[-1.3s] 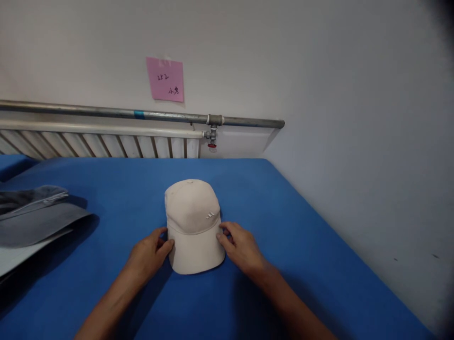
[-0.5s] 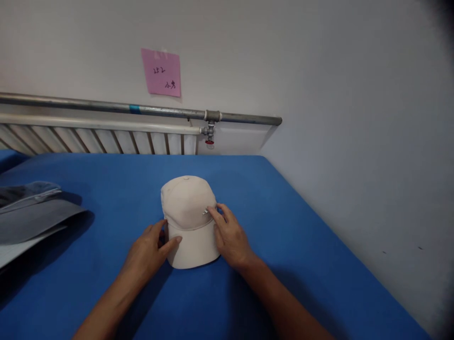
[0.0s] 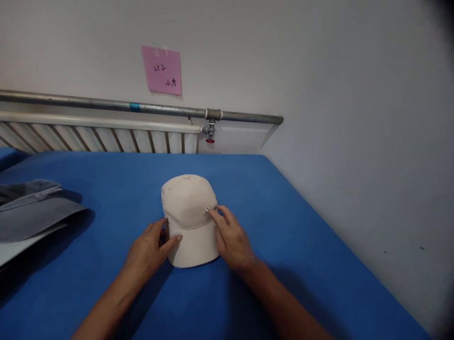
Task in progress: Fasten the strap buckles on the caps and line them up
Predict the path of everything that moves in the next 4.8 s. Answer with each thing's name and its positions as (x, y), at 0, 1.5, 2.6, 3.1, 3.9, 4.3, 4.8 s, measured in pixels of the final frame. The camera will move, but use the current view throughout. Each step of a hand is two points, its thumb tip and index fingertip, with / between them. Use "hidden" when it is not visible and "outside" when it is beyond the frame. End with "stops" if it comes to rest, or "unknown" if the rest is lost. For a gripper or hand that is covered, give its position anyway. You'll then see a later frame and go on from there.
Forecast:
left hand: (178, 232)/(168, 220) (177, 232)/(168, 220) (175, 233)/(169, 220) (168, 231)/(168, 224) (162, 226)/(164, 218) (157, 222)/(159, 216) (159, 224)/(161, 216)

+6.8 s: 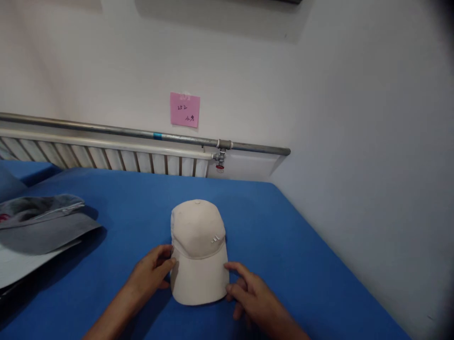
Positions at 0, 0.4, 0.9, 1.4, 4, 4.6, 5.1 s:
beige baseball cap: (199, 250) (197, 242) (201, 234) (200, 238) (276, 192) stops
gray cap with red logo: (45, 222) (45, 222) (45, 222) (45, 222) (45, 222) (41, 219) (62, 212)
left hand: (178, 257)/(177, 250) (178, 256)/(175, 249) (183, 260)/(180, 250) (171, 239)/(174, 238) (166, 243)/(163, 237) (77, 227)/(83, 228) (86, 226)/(86, 229)
right hand: (226, 281)/(222, 263) (227, 273)/(225, 263) (231, 249)/(235, 254) (231, 255)/(238, 264) (287, 233)/(286, 229) (234, 247)/(230, 246) (233, 247)/(229, 247)

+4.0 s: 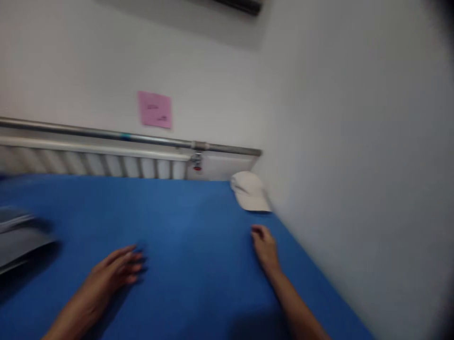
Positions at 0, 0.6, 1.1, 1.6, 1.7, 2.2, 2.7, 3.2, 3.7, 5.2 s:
gray cap with red logo: (20, 236) outside outside (177, 247) (177, 253) (163, 244) (154, 292) (152, 292) (134, 291) (139, 306)
left hand: (128, 254)/(127, 248) (12, 248)/(22, 247) (24, 245)/(23, 249) (121, 252)/(123, 247) (123, 254)/(125, 248) (110, 258)/(110, 254) (134, 299)/(146, 276) outside/(147, 328) (119, 333)/(120, 328) (138, 308)/(145, 302)
right hand: (254, 231)/(253, 228) (201, 251)/(199, 250) (200, 251)/(198, 250) unknown

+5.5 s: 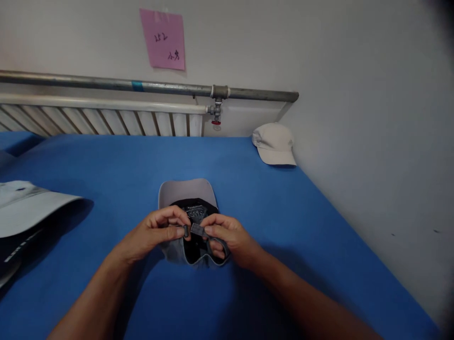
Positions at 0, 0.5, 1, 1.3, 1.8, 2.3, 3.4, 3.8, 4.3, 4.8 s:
left hand: (186, 229)/(187, 226) (190, 231)/(192, 227) (188, 233)/(191, 230) (190, 234)/(193, 231) (195, 236)/(197, 228) (196, 233)/(194, 229) (198, 243)/(194, 234) (198, 241)/(193, 232) (192, 243)/(194, 241) (190, 242)/(191, 242)
right hand: (205, 228)/(203, 227) (202, 234)/(199, 233) (202, 235)/(199, 234) (201, 235)/(199, 234) (199, 235)/(202, 231) (202, 240)/(202, 230) (194, 243)/(192, 235) (193, 245)/(194, 239) (204, 235)/(200, 238) (201, 242)/(205, 245)

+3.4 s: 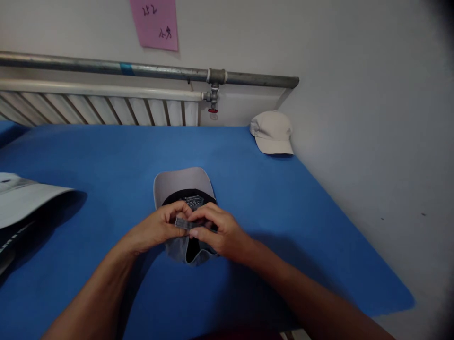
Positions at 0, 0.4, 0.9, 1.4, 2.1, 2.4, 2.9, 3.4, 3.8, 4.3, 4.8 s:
left hand: (195, 230)/(191, 222) (195, 229)/(190, 221) (189, 231)/(191, 229) (187, 230)/(188, 230) (193, 239)/(191, 237) (192, 239)/(191, 238) (192, 232)/(191, 233) (189, 222)/(188, 220) (192, 224)/(190, 227) (185, 224)/(178, 225) (191, 224)/(189, 226)
right hand: (191, 231)/(189, 224) (190, 233)/(190, 227) (200, 223)/(197, 225) (198, 230)/(202, 232) (199, 234)/(203, 238) (198, 235)/(202, 237) (193, 231)/(195, 228) (194, 231)/(193, 222) (192, 234)/(189, 224) stops

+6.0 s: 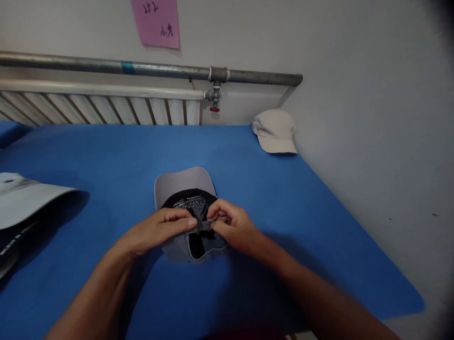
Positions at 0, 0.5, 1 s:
left hand: (198, 221)/(191, 234) (198, 220)/(192, 235) (193, 218)/(179, 232)
right hand: (213, 223)/(209, 220) (217, 218)/(210, 222) (218, 213)/(214, 218)

